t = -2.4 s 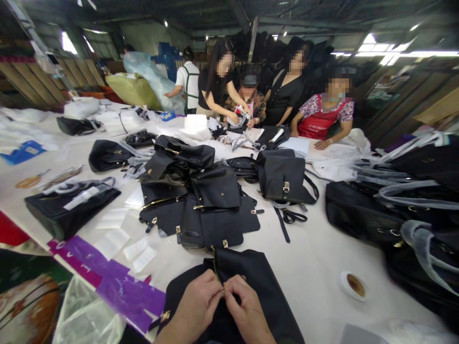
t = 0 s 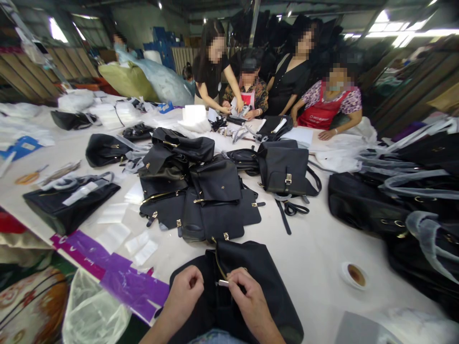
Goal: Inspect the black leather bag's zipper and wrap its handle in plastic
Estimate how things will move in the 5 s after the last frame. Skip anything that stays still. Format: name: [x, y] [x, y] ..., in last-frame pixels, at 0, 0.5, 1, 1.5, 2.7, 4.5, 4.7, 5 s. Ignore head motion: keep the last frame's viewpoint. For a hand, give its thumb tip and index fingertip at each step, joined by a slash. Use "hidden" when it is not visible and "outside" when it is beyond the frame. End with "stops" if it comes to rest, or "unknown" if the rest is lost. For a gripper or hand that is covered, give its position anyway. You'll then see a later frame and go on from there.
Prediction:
black leather backpack with gold zipper: [235, 292] [234, 291] [235, 290] [233, 288] [232, 290] [249, 268] stops
left hand: [200, 281]/[199, 287] [215, 281]/[215, 294] [197, 275]/[206, 270] [220, 275]/[221, 286] [179, 238]/[186, 242] [247, 244]/[249, 246] [243, 250]/[244, 254] [240, 244]/[240, 247]
right hand: [229, 279]/[230, 294] [228, 281]/[230, 294] [228, 276]/[230, 291] [227, 277]/[228, 291] [234, 281]/[238, 295] [284, 275]/[275, 266] [246, 253]/[235, 245] [242, 247]/[237, 252]

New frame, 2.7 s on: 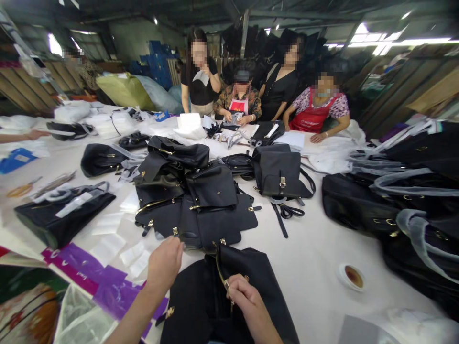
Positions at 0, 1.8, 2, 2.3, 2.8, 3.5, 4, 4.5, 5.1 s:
black leather backpack with gold zipper: [228, 298] [244, 274] [241, 275] [241, 274] [246, 275] [247, 275] [247, 282] stops
left hand: [174, 246]/[181, 251] [242, 249]/[244, 251] [238, 255]/[239, 260] [234, 250]/[235, 252] [234, 246]/[238, 254] [235, 250]/[243, 252] [233, 261]/[228, 263] [230, 251]/[231, 258] [233, 269]/[234, 271]
right hand: [230, 288]/[234, 303] [278, 280]/[270, 270] [240, 259]/[230, 250] [237, 253]/[232, 258] [242, 251]/[237, 258] [241, 254]/[236, 261] [241, 262]/[237, 270] [245, 264]/[237, 265] [243, 266]/[234, 270]

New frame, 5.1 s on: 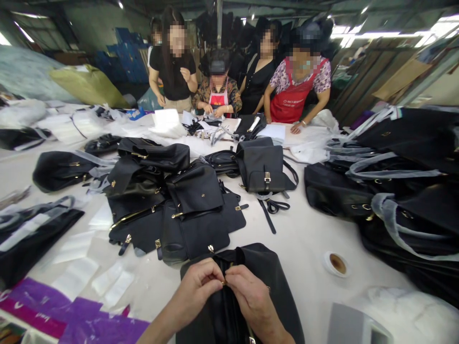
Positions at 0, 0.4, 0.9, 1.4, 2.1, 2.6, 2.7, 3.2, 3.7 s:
left hand: [220, 286]/[222, 288] [218, 265]/[216, 273] [213, 273]/[217, 280] [218, 272]/[219, 273] [214, 269]/[216, 278] [220, 267]/[216, 277] [219, 268]/[216, 280] [218, 265]/[215, 276] [153, 268]/[153, 272]
right hand: [231, 280]/[221, 287] [227, 271]/[226, 281] [224, 274]/[221, 285] [227, 274]/[222, 284] [227, 274]/[224, 285] [227, 274]/[224, 286] [226, 274]/[223, 286] [228, 270]/[226, 279] [241, 259]/[241, 267]

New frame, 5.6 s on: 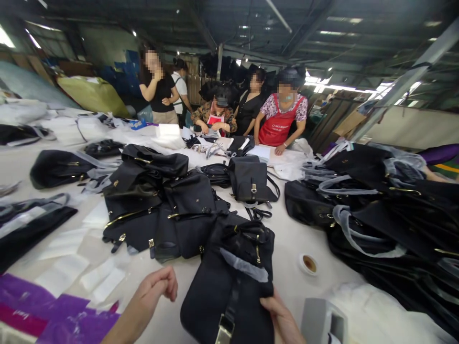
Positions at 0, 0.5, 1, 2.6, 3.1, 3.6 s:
black leather backpack with gold zipper: [231, 282] [223, 274] [167, 268] [184, 263] [192, 259] [184, 265]
right hand: [259, 302]/[254, 272] [246, 302]/[240, 280] unknown

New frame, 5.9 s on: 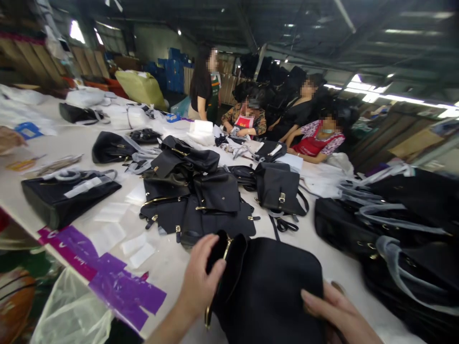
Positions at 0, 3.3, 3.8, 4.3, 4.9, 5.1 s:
black leather backpack with gold zipper: [264, 294] hidden hidden [236, 281] [230, 278] [230, 278]
small translucent plastic wrap piece: hidden hidden hidden [213, 304] [215, 292] [211, 294]

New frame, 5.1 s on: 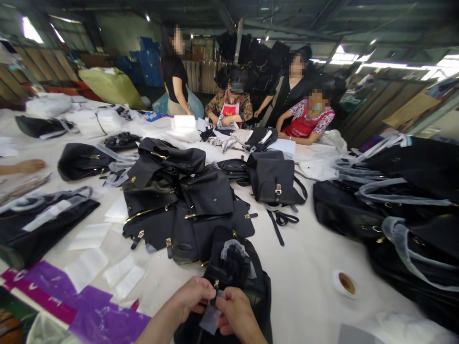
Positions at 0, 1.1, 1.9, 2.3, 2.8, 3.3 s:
small translucent plastic wrap piece: [212, 316] [212, 304] [210, 305] [212, 309] [213, 306] [213, 299]
left hand: [218, 295]/[211, 296] [214, 290]/[208, 278] [213, 291]/[210, 281] [209, 294]/[214, 281] [216, 286]/[213, 301] [209, 280]/[214, 289]
right hand: [213, 299]/[219, 305] [219, 280]/[214, 289] [215, 282]/[215, 288] [212, 281]/[213, 291] [214, 285]/[214, 295] [218, 277]/[213, 286]

